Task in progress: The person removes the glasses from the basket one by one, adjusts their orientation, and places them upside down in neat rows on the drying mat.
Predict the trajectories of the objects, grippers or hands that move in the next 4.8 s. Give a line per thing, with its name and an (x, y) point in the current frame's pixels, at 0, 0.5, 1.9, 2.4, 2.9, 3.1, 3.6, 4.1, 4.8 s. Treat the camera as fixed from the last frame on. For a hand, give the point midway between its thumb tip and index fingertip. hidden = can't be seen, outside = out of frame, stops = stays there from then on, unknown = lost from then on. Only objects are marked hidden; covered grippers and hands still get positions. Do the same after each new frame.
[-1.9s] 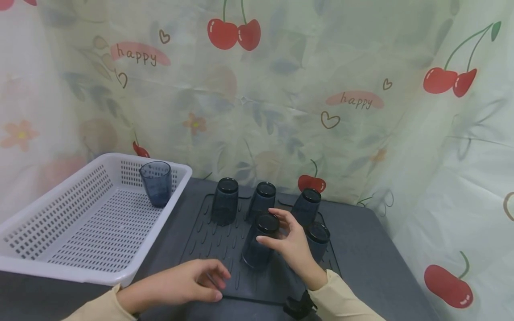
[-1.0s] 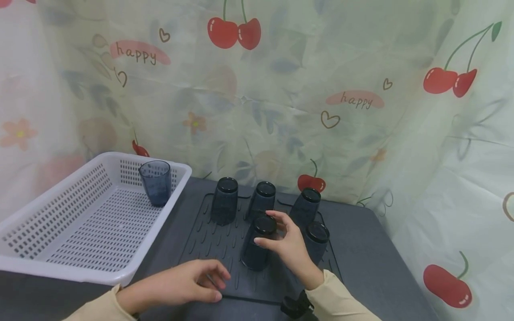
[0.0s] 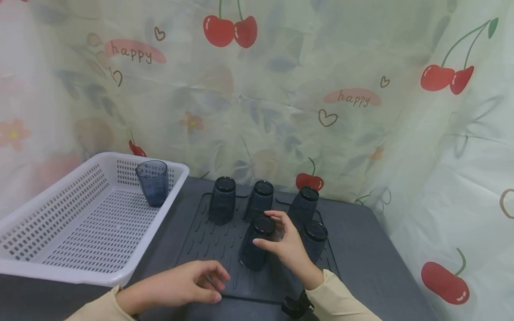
left hand: (227, 283) (228, 279) (192, 161) (165, 140) (159, 144) (157, 146) (156, 156) (156, 162) (159, 169)

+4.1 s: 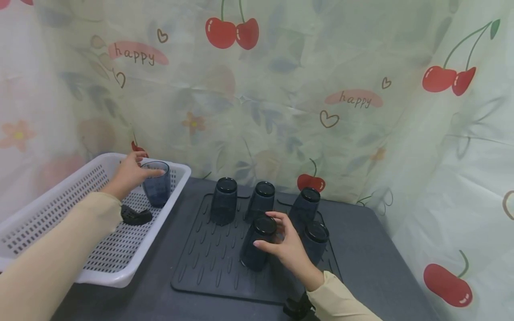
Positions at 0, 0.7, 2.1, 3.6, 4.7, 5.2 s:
dark blue translucent glass: (157, 184) (157, 184) (153, 187) (149, 163) (213, 195) (230, 213)
left hand: (159, 162) (161, 170) (158, 172) (150, 143) (205, 180) (225, 197)
right hand: (261, 224) (261, 224) (262, 225) (274, 212) (262, 213) (248, 221)

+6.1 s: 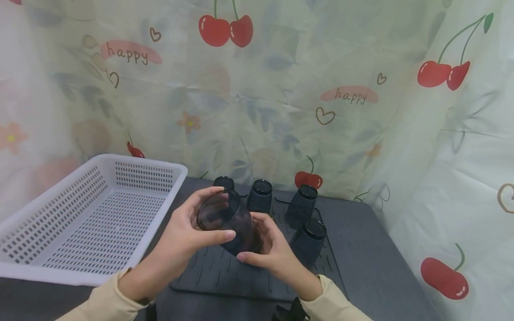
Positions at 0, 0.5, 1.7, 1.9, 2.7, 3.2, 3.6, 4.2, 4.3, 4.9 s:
dark blue translucent glass: (228, 222) (232, 228) (245, 233) (246, 235) (243, 239) (244, 239) (243, 238) (235, 236) (233, 234) (217, 235)
left hand: (230, 206) (229, 211) (229, 234) (230, 237) (231, 245) (224, 256) (223, 279) (223, 302) (223, 304) (222, 306)
right hand: (242, 229) (245, 233) (268, 221) (267, 220) (260, 221) (259, 221) (258, 219) (248, 215) (245, 214) (225, 215)

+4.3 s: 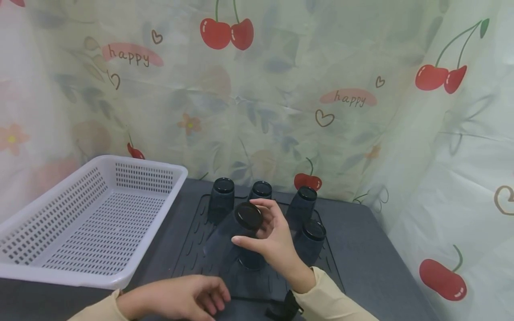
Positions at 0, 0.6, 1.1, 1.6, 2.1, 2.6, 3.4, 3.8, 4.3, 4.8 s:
dark blue translucent glass: (233, 235) (217, 236) (211, 241) (209, 243) (209, 241) (208, 241) (206, 243) (206, 244) (207, 244) hidden
left hand: (223, 305) (222, 307) (219, 308) (215, 305) (210, 299) (207, 293) stops
right hand: (244, 215) (225, 216) (216, 220) (213, 222) (212, 221) (210, 222) (207, 225) stops

